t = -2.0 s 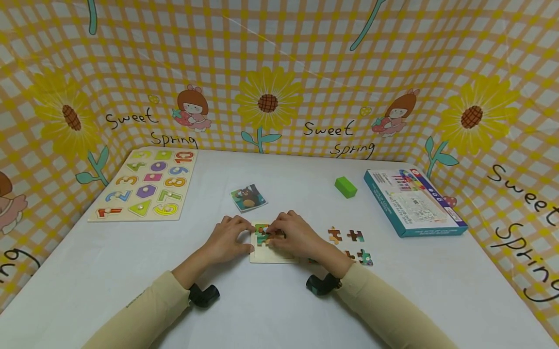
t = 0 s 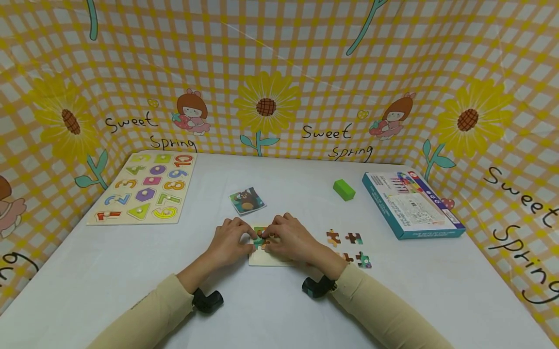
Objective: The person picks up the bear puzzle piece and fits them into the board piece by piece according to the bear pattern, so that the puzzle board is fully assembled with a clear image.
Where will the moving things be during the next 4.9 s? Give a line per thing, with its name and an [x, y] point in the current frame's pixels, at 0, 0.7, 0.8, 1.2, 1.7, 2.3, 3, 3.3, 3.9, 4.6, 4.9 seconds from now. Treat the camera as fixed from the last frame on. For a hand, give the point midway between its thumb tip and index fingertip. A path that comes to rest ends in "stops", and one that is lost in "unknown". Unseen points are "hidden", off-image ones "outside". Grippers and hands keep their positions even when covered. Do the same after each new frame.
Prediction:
brown and orange jigsaw piece: [333, 237] [333, 237] [333, 237] [333, 237] [333, 237] [333, 237] [333, 237] [334, 236] [334, 236] [331, 236] [320, 236]
right hand: [279, 242] [278, 243] [278, 243] [280, 241] [295, 235] [325, 232] [345, 235] [350, 235] [351, 236] [348, 236] [336, 237]

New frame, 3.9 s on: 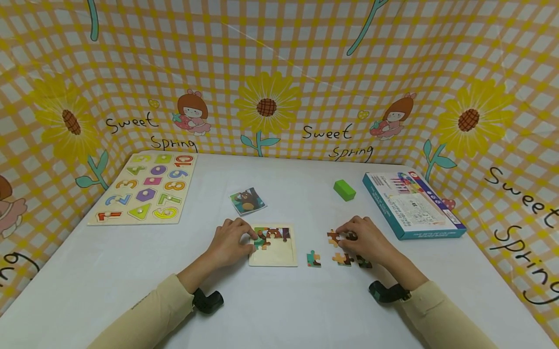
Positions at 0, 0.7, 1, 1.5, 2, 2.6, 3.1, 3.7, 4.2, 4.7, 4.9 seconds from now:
brown and orange jigsaw piece: [335, 237] [332, 237] [320, 237] [302, 240] [286, 243] [275, 243] stops
right hand: [352, 237] [349, 236] [337, 237] [319, 239] [304, 242] [294, 242] stops

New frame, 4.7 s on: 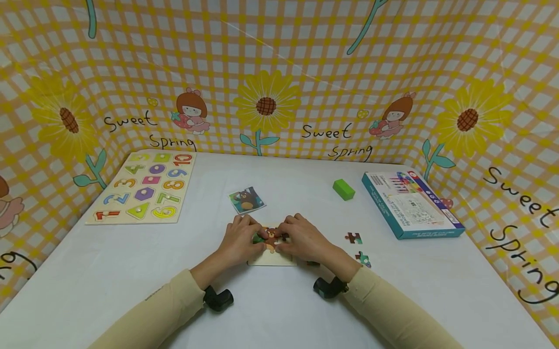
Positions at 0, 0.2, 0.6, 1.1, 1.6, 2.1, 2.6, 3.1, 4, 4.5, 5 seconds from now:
dark brown and teal jigsaw piece: [354, 238] [354, 238] [354, 238] [354, 238] [354, 238] [354, 238] [354, 238] [354, 238] [354, 238] [353, 236] [337, 236]
right hand: [291, 241] [292, 242] [292, 243] [293, 243] [315, 236] [344, 231] [363, 234] [370, 237] [372, 237] [370, 237] [356, 235]

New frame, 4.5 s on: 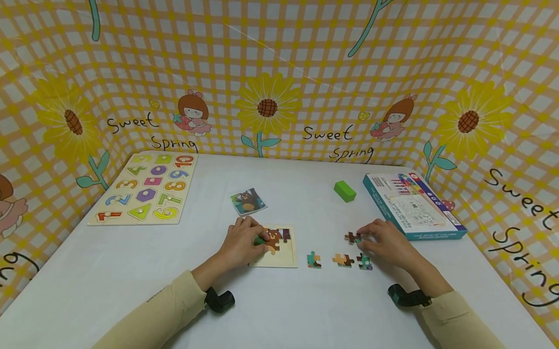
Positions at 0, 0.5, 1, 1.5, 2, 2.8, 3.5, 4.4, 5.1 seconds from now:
dark brown and teal jigsaw piece: [354, 238] [338, 237] [318, 237] [300, 240] [289, 243] stops
left hand: [283, 244] [283, 243] [283, 243] [283, 243] [283, 244] [283, 243] [291, 242] stops
right hand: [372, 238] [357, 237] [338, 238] [320, 241] [309, 242] stops

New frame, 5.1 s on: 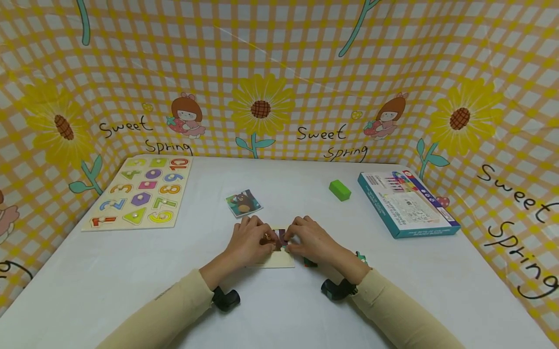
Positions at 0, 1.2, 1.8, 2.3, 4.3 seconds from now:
teal and orange jigsaw corner piece: [310, 263] [310, 263] [310, 263] [310, 259] [294, 255]
left hand: [289, 242] [265, 250] stops
right hand: [301, 244] [300, 244] [311, 242] [324, 252] [313, 255]

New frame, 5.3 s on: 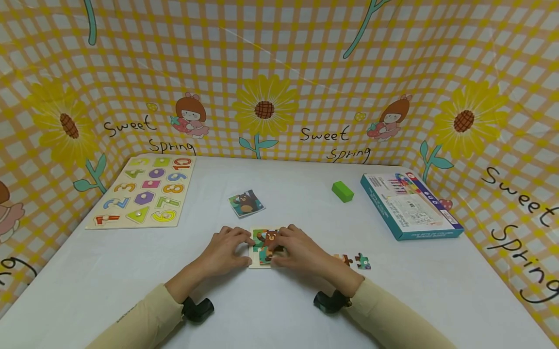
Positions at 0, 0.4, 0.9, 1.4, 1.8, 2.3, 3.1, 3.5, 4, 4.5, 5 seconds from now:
right hand: [286, 256] [281, 256] [280, 256] [280, 256] [280, 256] [279, 257] [286, 252] [304, 249] [334, 251] [354, 257] [359, 259]

